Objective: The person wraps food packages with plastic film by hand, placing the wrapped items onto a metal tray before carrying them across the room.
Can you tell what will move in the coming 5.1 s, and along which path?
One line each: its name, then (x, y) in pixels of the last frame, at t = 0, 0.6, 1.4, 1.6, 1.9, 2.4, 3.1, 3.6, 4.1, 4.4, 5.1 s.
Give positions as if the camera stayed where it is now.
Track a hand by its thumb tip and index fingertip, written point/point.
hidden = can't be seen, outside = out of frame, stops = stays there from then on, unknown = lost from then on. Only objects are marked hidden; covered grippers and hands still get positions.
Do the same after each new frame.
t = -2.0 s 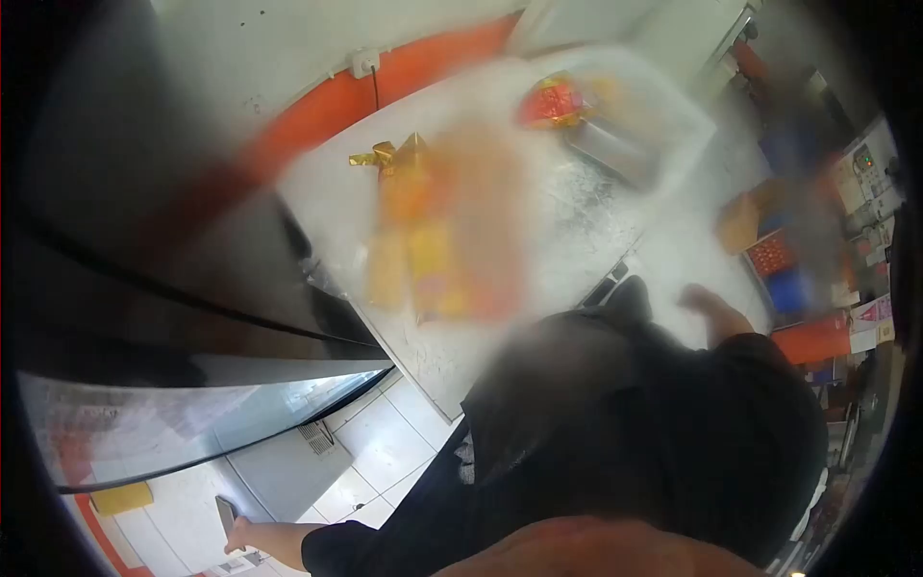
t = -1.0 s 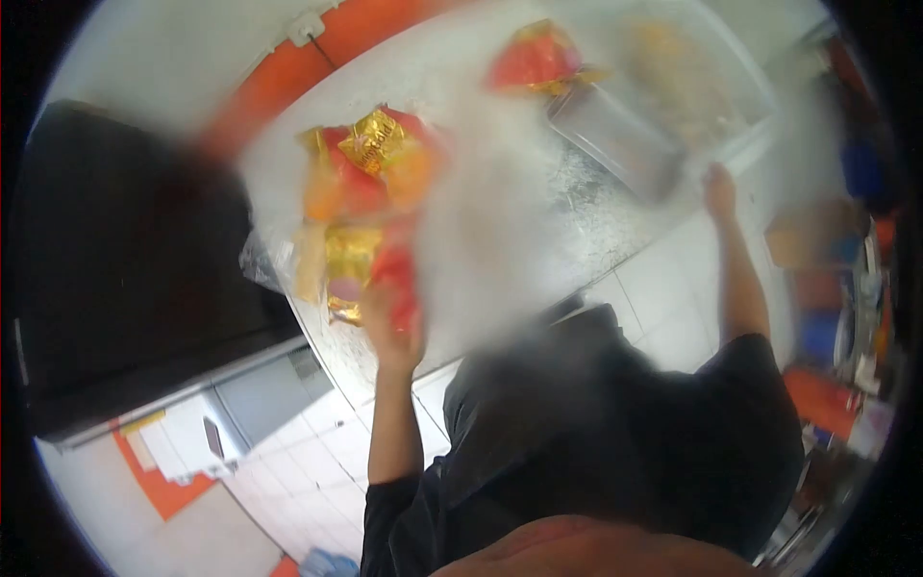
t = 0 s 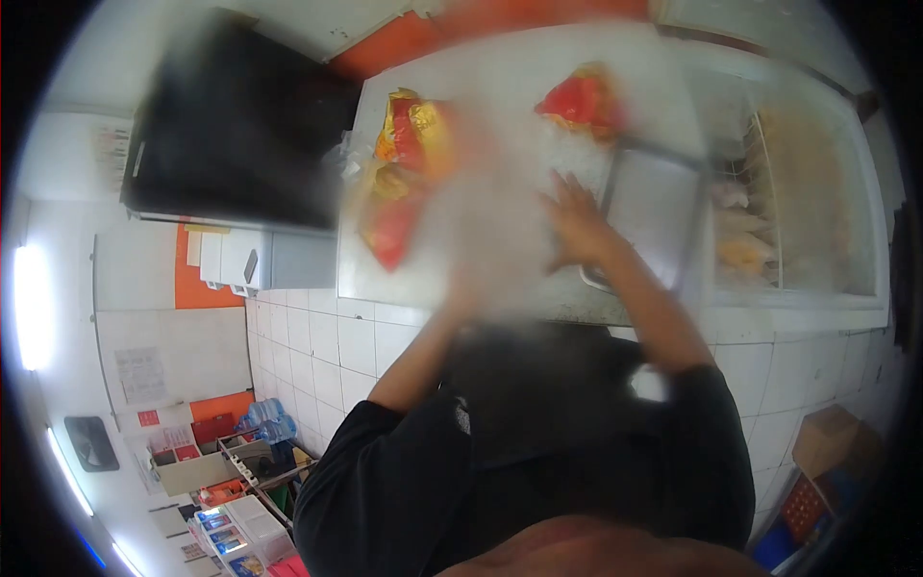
red and gold food bag: (447, 137) (447, 137) (447, 137) (447, 137) (447, 137) (457, 137) (467, 208) (497, 240) (477, 276) (515, 265) (459, 294)
crumpled whitish wad: hidden hidden hidden hidden (544, 171) (499, 84) (499, 84) hidden hidden hidden hidden
left hand: (504, 260)/(493, 273) (420, 268)/(410, 280) (534, 271)/(533, 254) (519, 252)/(517, 216) (516, 264)/(498, 206) (482, 279)/(465, 239) (468, 247)/(406, 205) (486, 254)/(481, 234) (477, 282)/(457, 257) (420, 238)/(393, 203) (416, 321)/(437, 295)
right hand: (555, 248)/(534, 187) (535, 201)/(532, 197) (534, 297)/(517, 240) (521, 245)/(509, 238) (538, 164)/(537, 156) (440, 120)/(443, 88) (476, 248)/(481, 237) (503, 265)/(483, 198) (465, 296)/(453, 258) (487, 278)/(490, 264) (382, 296)/(377, 277)

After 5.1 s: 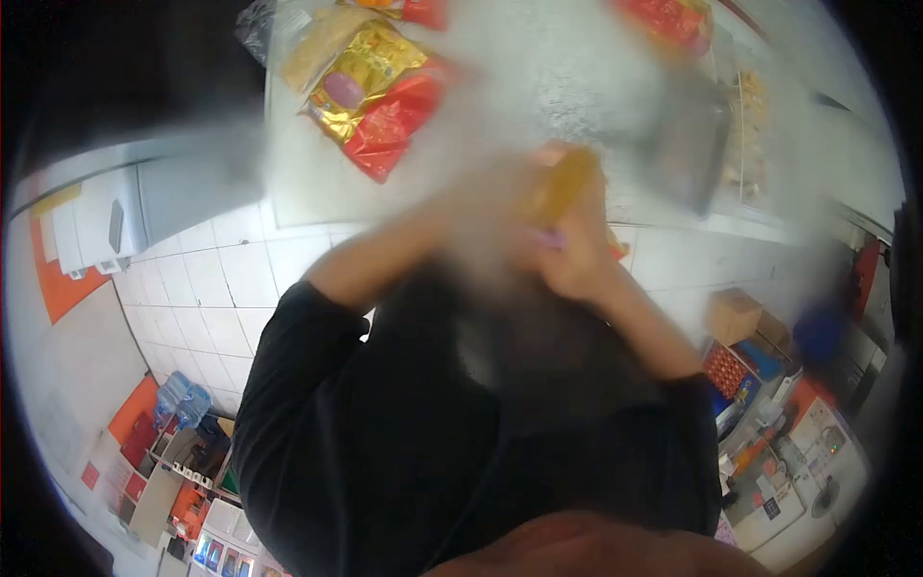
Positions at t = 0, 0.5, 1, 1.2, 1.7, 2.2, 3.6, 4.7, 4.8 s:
yellow roll of plastic film: (58, 199) (58, 199) (58, 199) (58, 199) (58, 199) (58, 199) (106, 188) (396, 363) (443, 332)
red and gold food bag: (555, 202) (499, 337) (364, 542) (285, 552) (192, 499) (109, 410) (151, 352) (232, 335) (248, 306)
left hand: (533, 250)/(558, 209) (523, 314)/(522, 282) (367, 509)/(352, 508) (284, 510)/(272, 495) (193, 469)/(178, 458) (129, 391)/(112, 379) (150, 353)/(153, 321) (230, 291)/(261, 265) (245, 259)/(278, 234)
right hand: (534, 224)/(544, 194) (501, 369)/(492, 276) (400, 435)/(378, 446) (263, 471)/(282, 493) (221, 463)/(171, 456) (138, 384)/(107, 398) (93, 201)/(94, 183) (413, 455)/(433, 436) (456, 429)/(474, 408)

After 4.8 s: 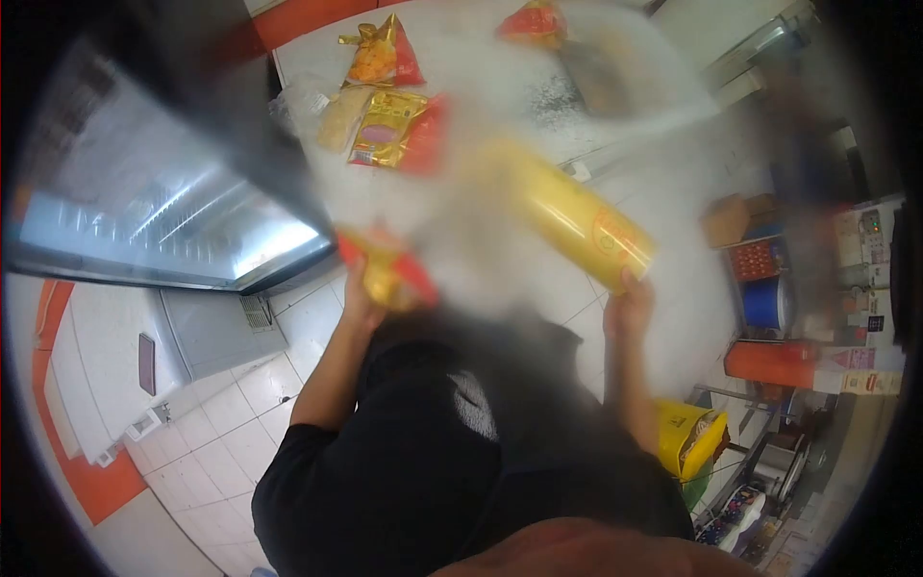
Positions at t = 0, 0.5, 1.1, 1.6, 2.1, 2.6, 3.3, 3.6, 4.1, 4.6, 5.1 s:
yellow roll of plastic film: (562, 211) (528, 145) (535, 127) (533, 132) (539, 126) (532, 139) (545, 136) (543, 133) (551, 130) (554, 121) (554, 121)
red and gold food bag: (387, 268) (425, 181) (500, 188) (505, 184) (501, 175) (523, 161) (533, 125) (528, 122) (533, 126) (538, 116) (536, 111)
left hand: (356, 255)/(378, 235) (405, 169)/(406, 158) (492, 185)/(471, 180) (513, 179)/(482, 179) (515, 169)/(472, 171) (541, 160)/(493, 155) (553, 137)/(523, 117) (548, 129)/(517, 116) (551, 132)/(522, 118) (559, 120)/(525, 110) (556, 116)/(520, 105)
right hand: (627, 270)/(623, 253) (597, 152)/(588, 146) (559, 118)/(553, 105) (541, 124)/(537, 121) (538, 125)/(534, 120) (523, 123)/(523, 124) (528, 116)/(523, 121) (552, 130)/(548, 130) (555, 125)/(554, 126) (576, 113)/(579, 120) (578, 104)/(573, 103)

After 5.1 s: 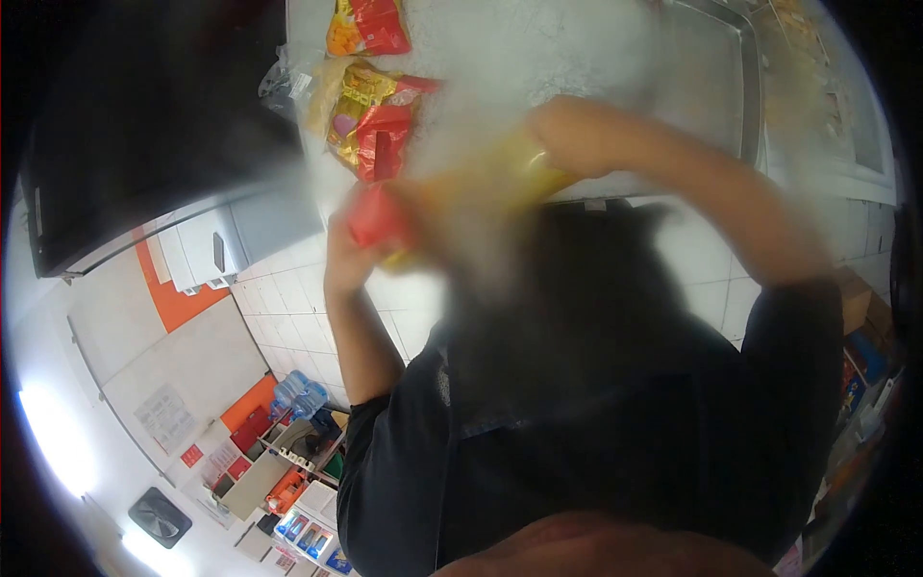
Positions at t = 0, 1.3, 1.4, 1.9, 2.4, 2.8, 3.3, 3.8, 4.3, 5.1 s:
red and gold food bag: (384, 224) (479, 194) (490, 188) (508, 205) (488, 214) (473, 197) (473, 183) (464, 233) (471, 260) (444, 225)
left hand: (402, 241)/(392, 190) (500, 216)/(485, 169) (495, 209)/(484, 166) (512, 224)/(514, 188) (517, 238)/(494, 197) (477, 215)/(450, 209) (438, 202)/(397, 180) (474, 264)/(456, 195) (472, 260)/(449, 185) (452, 257)/(443, 198)
right hand: (547, 161)/(553, 150) (503, 290)/(511, 273) (536, 285)/(550, 265) (569, 188)/(559, 130) (508, 236)/(471, 171) (502, 214)/(467, 152) (505, 196)/(464, 147) (494, 230)/(439, 253) (531, 244)/(431, 166) (488, 315)/(444, 191)

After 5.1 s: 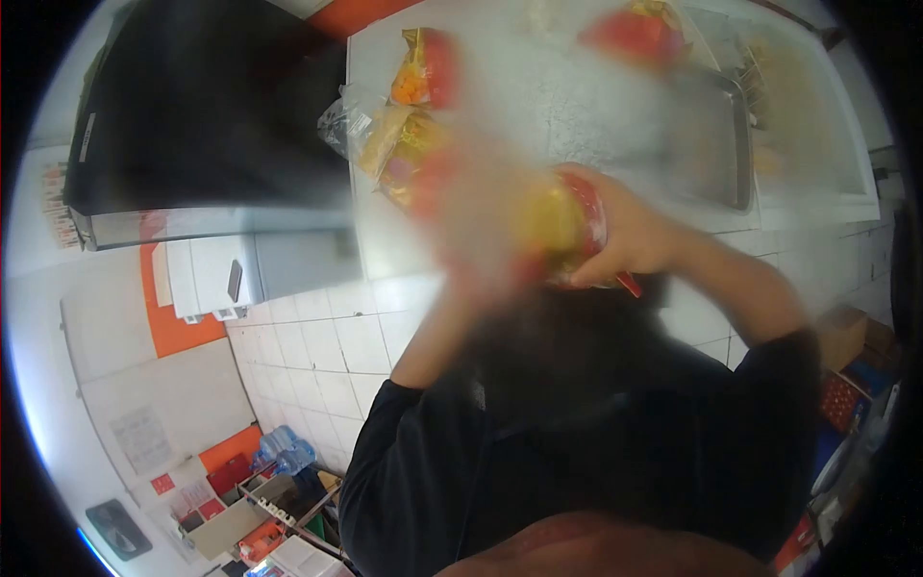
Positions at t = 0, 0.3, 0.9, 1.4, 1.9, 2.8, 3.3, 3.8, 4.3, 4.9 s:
yellow roll of plastic film: (596, 176) (596, 176) (596, 176) (596, 176) (596, 176) (596, 176) (596, 176) (596, 176) (596, 176) (519, 222)
red and gold food bag: (534, 228) (525, 205) (495, 262) (512, 281) (470, 264) (500, 276) (495, 277) (484, 257) (492, 279) (483, 286)
left hand: (529, 263)/(526, 213) (422, 294)/(419, 237) (511, 294)/(527, 224) (488, 270)/(481, 211) (445, 297)/(469, 213) (479, 269)/(464, 218) (473, 271)/(465, 235) (449, 270)/(455, 235) (537, 224)/(526, 229) (524, 221)/(520, 218)
right hand: (578, 290)/(541, 196) (559, 260)/(563, 158) (523, 272)/(522, 196) (565, 335)/(509, 239) (524, 277)/(503, 248) (539, 300)/(530, 249) (527, 250)/(531, 191) (515, 281)/(503, 217) (510, 290)/(477, 280) (538, 217)/(533, 201)

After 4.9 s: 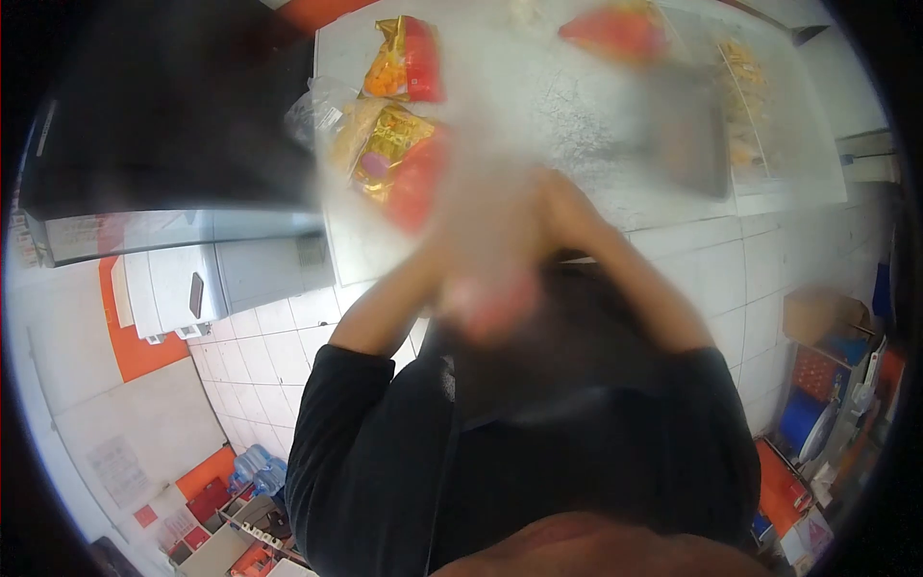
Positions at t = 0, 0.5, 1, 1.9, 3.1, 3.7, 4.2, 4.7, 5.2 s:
yellow roll of plastic film: (498, 233) (480, 239) (491, 241) (608, 101) (621, 98) (629, 104) stops
red and gold food bag: (487, 281) (476, 313) (385, 325) (342, 216) (483, 23) stops
red and gold food bag: (404, 62) (404, 62) (404, 62) (404, 62) (406, 66) (382, 73) (494, 165) (469, 211) (489, 197)
left hand: (523, 212)/(518, 209) (488, 251)/(478, 260) (375, 317)/(395, 311) (313, 231)/(339, 197) (423, 42)/(391, 37) (366, 64)/(364, 64) (517, 211)/(451, 120) (493, 263)/(421, 170) (505, 242)/(491, 175)
right hand: (534, 208)/(528, 191) (516, 173)/(524, 178) (549, 212)/(576, 186) (598, 83)/(617, 65) (609, 79)/(611, 40) (536, 106)/(563, 42) (499, 191)/(504, 154) (504, 189)/(481, 171) (512, 155)/(510, 172)

